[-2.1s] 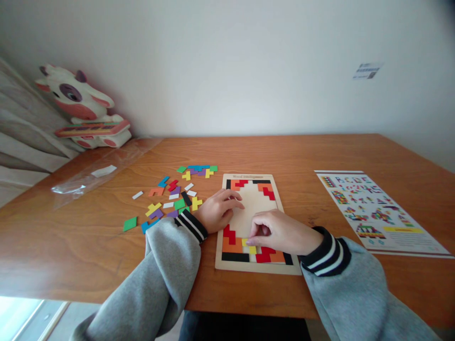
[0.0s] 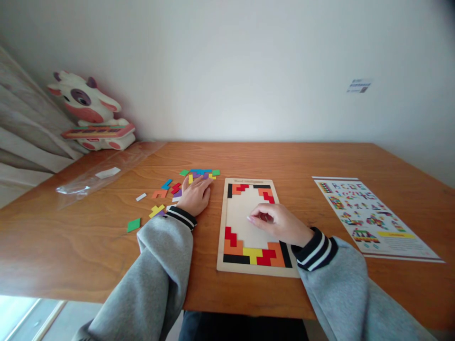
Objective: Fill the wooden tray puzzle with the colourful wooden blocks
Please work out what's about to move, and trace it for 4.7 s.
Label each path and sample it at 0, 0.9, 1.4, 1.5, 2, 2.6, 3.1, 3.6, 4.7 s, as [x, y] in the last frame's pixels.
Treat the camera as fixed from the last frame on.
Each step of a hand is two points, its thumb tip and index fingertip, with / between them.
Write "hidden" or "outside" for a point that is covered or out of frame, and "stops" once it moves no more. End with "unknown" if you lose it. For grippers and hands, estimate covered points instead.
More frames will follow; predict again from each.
yellow T-shaped block: [212, 176] [212, 186] [225, 191] [228, 192] [246, 197] [251, 201] [251, 193] stops
left hand: [208, 189]/[213, 182] [211, 193]/[218, 189] [218, 189]/[217, 193] [220, 189]/[219, 192] [239, 194]/[240, 200] [241, 204]/[245, 201] [238, 205]/[240, 201] stops
right hand: [247, 219]/[252, 225] [279, 178]/[280, 185] [280, 178]/[280, 185] [279, 178]/[280, 186] [248, 204]/[248, 198] [252, 203]/[249, 199] [253, 199]/[249, 195] [256, 196]/[248, 192] [256, 199]/[248, 196]

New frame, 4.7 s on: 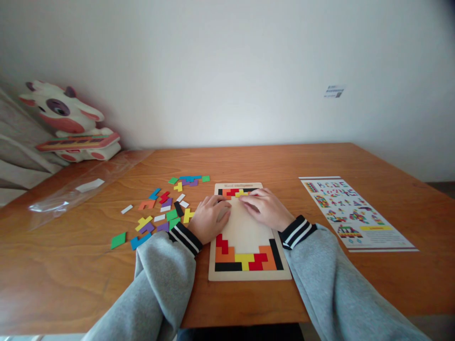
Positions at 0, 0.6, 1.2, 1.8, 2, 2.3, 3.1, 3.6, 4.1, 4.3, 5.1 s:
blue L-shaped block: [195, 177] [195, 177] [195, 177] [195, 177] [195, 177] [195, 177] [195, 177] [197, 182] [197, 186] [196, 186] [204, 189]
purple Z-shaped block: [193, 183] [193, 183] [193, 183] [193, 183] [193, 183] [193, 183] [193, 185] [193, 187] [195, 191] [196, 192] [200, 194]
blue L-shaped block: [186, 178] [186, 178] [186, 178] [186, 178] [186, 178] [186, 178] [186, 178] [186, 185] [189, 188] [190, 189] hidden
left hand: [228, 212]/[231, 208] [228, 211]/[231, 207] [222, 208]/[230, 206] [219, 209]/[230, 206] [219, 209]/[230, 206] [218, 210]/[230, 207] [201, 193]/[199, 185] [199, 192]/[195, 182] [197, 195]/[197, 187] [197, 195]/[199, 191] [203, 195]/[205, 191]
right hand: [246, 204]/[238, 201] [246, 204]/[237, 198] [258, 193]/[253, 190] [250, 202]/[245, 194] [252, 200]/[247, 194] [251, 199]/[250, 194] [253, 197]/[251, 194] [253, 196]/[251, 194] [259, 192]/[258, 192] [260, 191]/[258, 191] [257, 201]/[257, 193]

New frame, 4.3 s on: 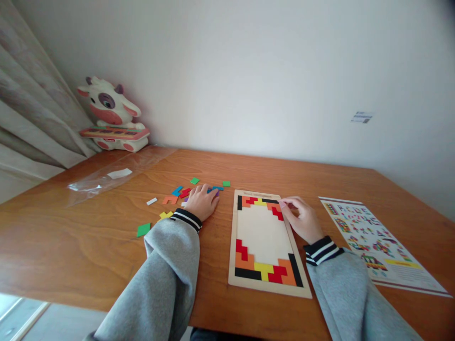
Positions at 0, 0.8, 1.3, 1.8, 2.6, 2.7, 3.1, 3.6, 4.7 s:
blue L-shaped block: [218, 189] [225, 192] [221, 195] [225, 199] [228, 203] [227, 203] [229, 201] [230, 199] [266, 222]
purple Z-shaped block: [217, 194] [221, 197] [223, 200] [225, 204] hidden hidden hidden [226, 203] [264, 225]
left hand: [218, 197]/[219, 193] [223, 199]/[224, 194] [223, 199]/[224, 191] [230, 209]/[227, 197] [221, 203]/[229, 203] [220, 203]/[229, 202] [223, 202]/[230, 201] [228, 201]/[230, 199] [260, 227]/[265, 220]
right hand: [282, 204]/[279, 204] [277, 213]/[277, 205] [278, 210]/[276, 206] [280, 208]/[277, 206] [282, 206]/[279, 205] [282, 206]/[279, 205] [282, 205]/[279, 205] [281, 206]/[277, 205] [265, 226]/[266, 228]

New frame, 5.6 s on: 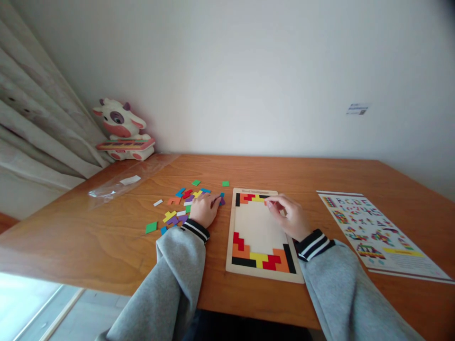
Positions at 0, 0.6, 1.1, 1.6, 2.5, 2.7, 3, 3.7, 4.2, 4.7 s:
yellow T-shaped block: [205, 212] [205, 212] [205, 212] [205, 212] [205, 212] [205, 212] [205, 212] [208, 213] [212, 217] [213, 217]
green square block: [192, 218] [192, 218] [192, 219] [200, 223] stops
blue L-shaped block: [192, 225] [192, 225] [195, 227] [202, 236] [189, 235] [190, 234] [186, 233] hidden hidden hidden
left hand: [219, 198]/[220, 197] [203, 224]/[202, 211] [192, 222]/[196, 214] [199, 229]/[202, 219] [202, 232]/[205, 219] [202, 231]/[205, 220] [199, 225]/[201, 215] [209, 228]/[211, 214] [211, 220]/[213, 210] [216, 221]/[215, 210]
right hand: [269, 204]/[265, 202] [284, 192]/[282, 193] [285, 193]/[282, 194] [283, 194]/[280, 194] [281, 195]/[279, 195] stops

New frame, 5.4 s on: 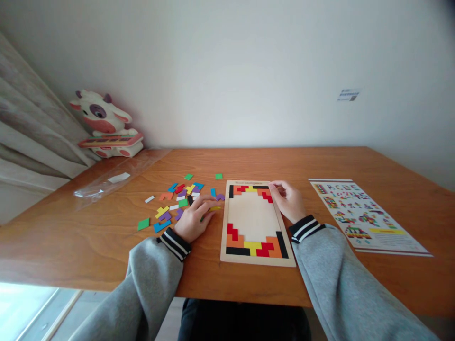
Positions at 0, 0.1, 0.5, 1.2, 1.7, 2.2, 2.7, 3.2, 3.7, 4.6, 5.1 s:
yellow T-shaped block: [216, 208] [224, 205] [243, 206] [239, 202] [235, 199] [234, 195] [243, 202] [247, 203] [239, 226] stops
left hand: [215, 209]/[221, 204] [223, 206]/[229, 200] [241, 209]/[244, 207] [238, 205]/[238, 203] [236, 202]/[236, 197] [233, 198]/[229, 196] [238, 202]/[237, 200] [241, 205]/[240, 209] [235, 205]/[237, 203] [218, 196]/[220, 193] [171, 205]/[173, 201]
right hand: [271, 185]/[270, 186] [271, 185]/[270, 186] [268, 187]/[266, 188] [258, 198]/[254, 199] [278, 179]/[276, 182] [273, 181]/[272, 184] [249, 209]/[245, 200] [251, 201]/[250, 200] [237, 223]/[239, 221] [241, 217]/[239, 213] [255, 205]/[247, 201]

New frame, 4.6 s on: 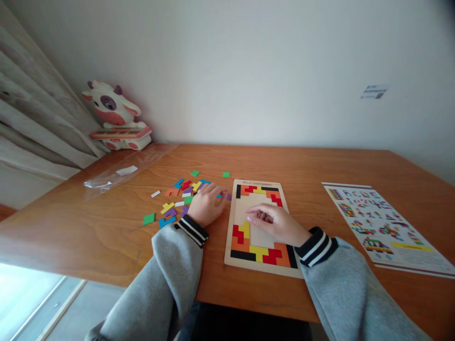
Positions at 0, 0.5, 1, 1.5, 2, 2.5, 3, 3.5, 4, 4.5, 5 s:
yellow T-shaped block: [167, 207] [167, 207] [170, 208] [168, 208] [226, 197] [261, 204] [279, 201] [274, 209] [273, 207] [272, 207] [276, 207]
left hand: [224, 195]/[227, 193] [176, 202]/[178, 198] [168, 214]/[167, 202] [170, 212]/[167, 200] [232, 197]/[227, 186] [263, 197]/[255, 195] [259, 197]/[257, 198] [260, 202]/[261, 204] [260, 202]/[261, 204] [259, 197]/[258, 199] [258, 197]/[257, 199]
right hand: [248, 219]/[246, 215] [263, 208]/[255, 203] [267, 205]/[258, 200] [270, 201]/[263, 195] [286, 188]/[286, 178] [264, 208]/[262, 204] [283, 205]/[282, 205] [273, 218]/[273, 215] [273, 215]/[269, 210] [273, 215]/[268, 210] [276, 213]/[273, 210]

